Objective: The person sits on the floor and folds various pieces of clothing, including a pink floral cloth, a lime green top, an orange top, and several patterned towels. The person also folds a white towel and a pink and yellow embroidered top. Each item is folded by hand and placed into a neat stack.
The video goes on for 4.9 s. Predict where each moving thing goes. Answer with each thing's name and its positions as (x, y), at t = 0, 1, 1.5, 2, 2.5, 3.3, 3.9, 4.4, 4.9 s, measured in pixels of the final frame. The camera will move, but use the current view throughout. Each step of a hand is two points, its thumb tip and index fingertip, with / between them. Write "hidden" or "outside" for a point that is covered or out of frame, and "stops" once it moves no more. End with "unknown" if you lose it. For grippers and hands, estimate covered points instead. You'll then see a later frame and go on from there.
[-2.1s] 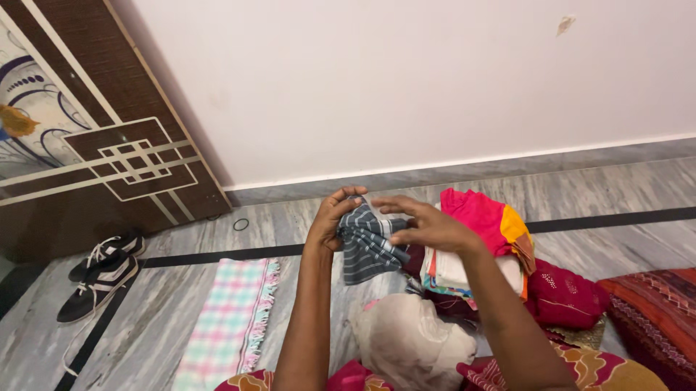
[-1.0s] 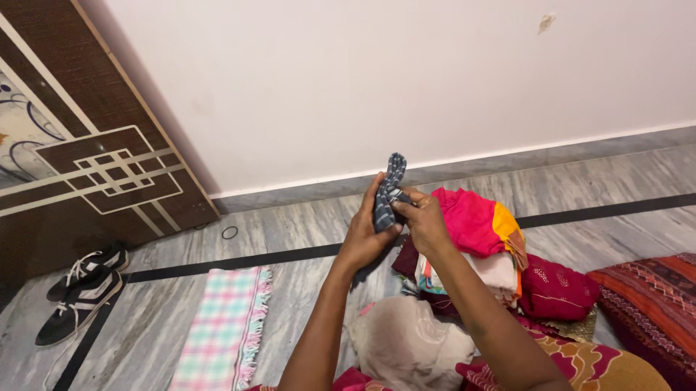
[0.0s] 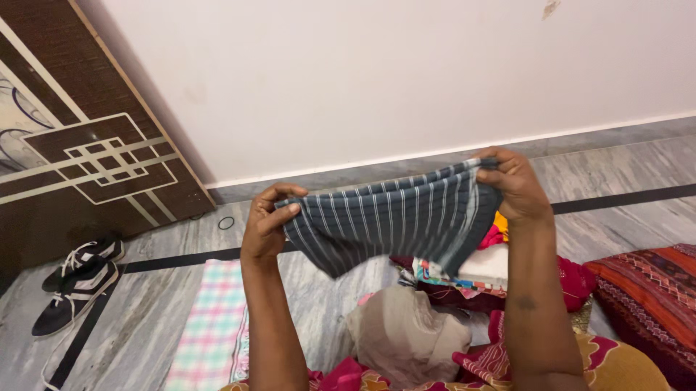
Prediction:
dark blue checked cloth: (389, 220) hidden (223, 239) (210, 329) (197, 344) stops
pink and yellow embroidered top: (493, 231) (493, 231) (493, 231) (439, 220) (452, 198) (390, 241) (324, 297) (332, 300) (331, 292)
left hand: (297, 209)/(299, 195) (359, 230)/(348, 220) (205, 253)/(204, 248) outside (339, 252)/(339, 240) (370, 215)/(379, 200) (325, 198)/(329, 191) (322, 194)/(316, 196) (326, 219)/(321, 218)
right hand: (473, 173)/(471, 162) (392, 215)/(385, 206) (441, 246)/(446, 209) (449, 240)/(450, 206) (499, 186)/(501, 181) (430, 206)/(421, 193) (374, 213)/(365, 201) (358, 226)/(362, 216) (361, 231)/(353, 228)

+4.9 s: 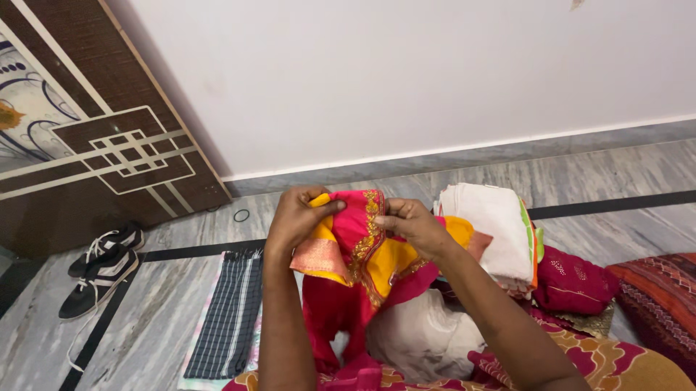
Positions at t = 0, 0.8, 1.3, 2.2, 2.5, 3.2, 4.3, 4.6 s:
pink and yellow embroidered top: (364, 261) (352, 256) (348, 271) (333, 265) (337, 235) (381, 266) (398, 284) (402, 274)
left hand: (343, 206)/(338, 205) (321, 202)/(319, 192) (301, 195)/(300, 184) (275, 178)/(271, 172) (268, 179)/(261, 171) (280, 201)/(280, 187) (375, 227)/(385, 220) (378, 211)/(383, 186)
right hand: (378, 220)/(369, 217) (398, 252)/(383, 220) (399, 263)/(380, 247) (381, 268)/(369, 262) (414, 196)/(412, 194) (492, 174)/(488, 175) (402, 226)/(398, 212) (408, 198)/(407, 188)

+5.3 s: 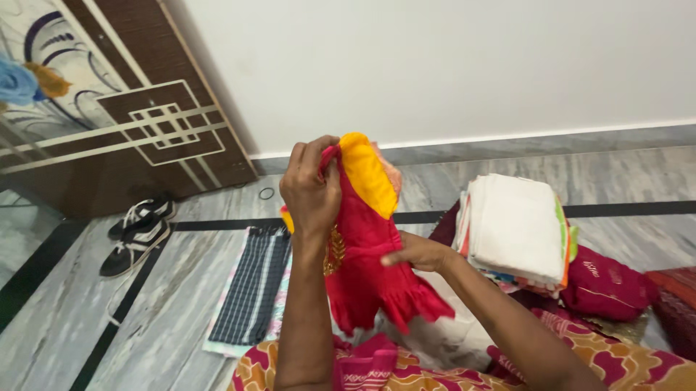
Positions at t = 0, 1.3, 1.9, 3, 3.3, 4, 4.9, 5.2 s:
pink and yellow embroidered top: (364, 239) (344, 209) (262, 290) stops
white towel: (513, 226) (513, 226) (513, 226) (513, 226) (518, 208) (472, 227) (462, 223) (441, 218)
left hand: (333, 157)/(333, 139) (323, 204)/(332, 184) (254, 333)/(262, 317) (428, 259)/(431, 252) (445, 246)/(449, 229) (463, 217)/(447, 183) (374, 206)/(374, 183) (349, 217)/(355, 195)
right hand: (387, 263)/(367, 239) (458, 198)/(450, 197) (506, 192)/(498, 191) (480, 257)/(465, 235) (498, 230)/(482, 218) (473, 181)/(461, 176) (548, 132)/(528, 126) (536, 132)/(520, 126)

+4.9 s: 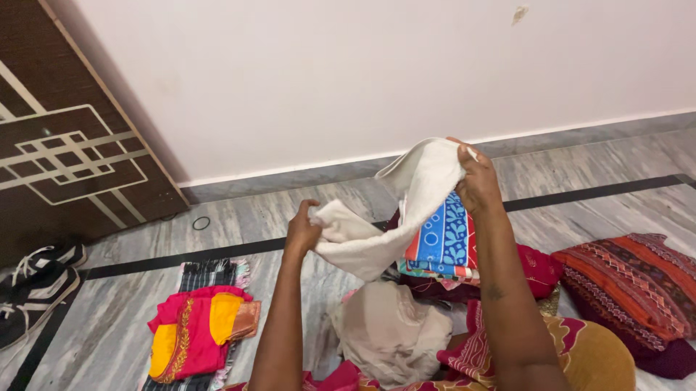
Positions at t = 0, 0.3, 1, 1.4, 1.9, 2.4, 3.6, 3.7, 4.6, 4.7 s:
white towel: (397, 234) (381, 231) (300, 249) (310, 259) (324, 259) (296, 259) (230, 243) (204, 269) (190, 334) (190, 334)
left hand: (318, 225)/(315, 202) (294, 238)/(299, 216) (235, 286)/(215, 283) (266, 278)/(263, 267) (299, 300)/(299, 298) (272, 279)/(280, 286) (201, 247)/(209, 243) (175, 284)/(181, 280) (369, 250)/(368, 242) (375, 259)/(376, 252)
right hand: (461, 144)/(445, 139) (453, 145)/(439, 140) (378, 228)/(372, 227) (376, 254)/(372, 256) (376, 250)/(373, 251) (292, 268)/(290, 262) (357, 234)/(350, 232) (366, 228)/(360, 225) (426, 255)/(425, 221) (426, 268)/(423, 228)

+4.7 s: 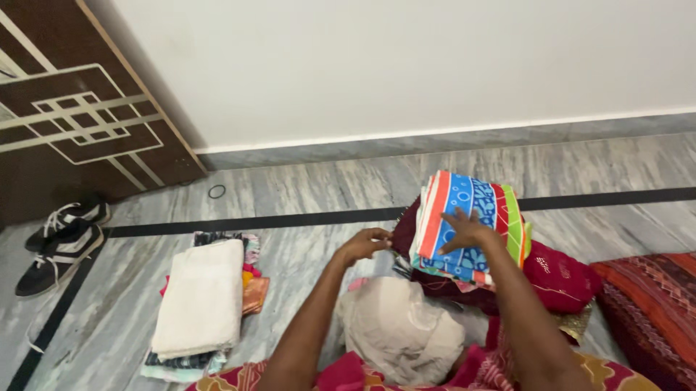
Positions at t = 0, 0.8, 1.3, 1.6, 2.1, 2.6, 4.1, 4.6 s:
blue, orange and green floral towel: (470, 226) (500, 199) (397, 234) (361, 230) (337, 208) (337, 235) (269, 175) (293, 240)
left hand: (388, 241)/(389, 234) (405, 228)/(407, 213) (390, 218)/(380, 174) (346, 211)/(337, 198) (263, 255)/(256, 248) (311, 292)/(292, 258) (126, 207)/(147, 204) (200, 240)/(205, 249)
right hand: (441, 256)/(443, 213) (511, 181)/(509, 169) (406, 183)/(397, 181) (374, 174)/(366, 184) (420, 193)/(409, 191) (406, 231)/(405, 231) (420, 157)/(412, 156) (393, 236)/(389, 234)

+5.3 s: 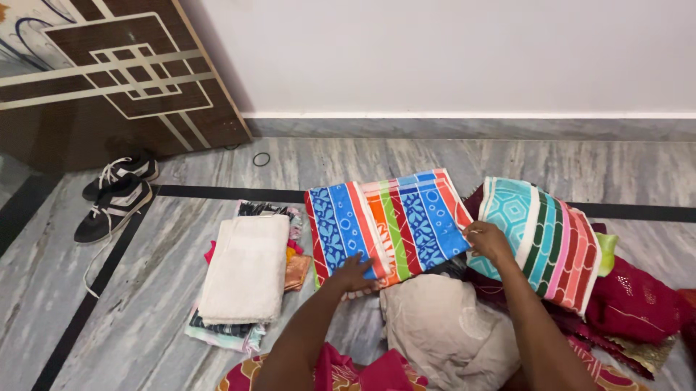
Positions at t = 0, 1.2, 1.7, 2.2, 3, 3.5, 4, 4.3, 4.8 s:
blue, orange and green floral towel: (386, 230) (352, 237) (347, 244) (290, 229) (248, 280) stops
turquoise and pink patterned towel: (537, 244) (537, 244) (537, 244) (537, 244) (537, 244) (538, 245) (572, 195) (566, 184) (620, 203)
left hand: (377, 280)/(374, 257) (338, 251)/(331, 254) (345, 262)/(330, 259) (271, 232)/(276, 218) (420, 229)/(422, 219) (427, 238)/(427, 226) (466, 260)/(470, 227) (512, 276)/(514, 220) (423, 275)/(423, 266)
right hand: (468, 234)/(465, 234) (388, 279)/(380, 258) (384, 277)/(389, 255) (324, 275)/(323, 231) (486, 257)/(483, 222) (492, 267)/(487, 240) (662, 164)/(624, 146) outside/(686, 124) outside

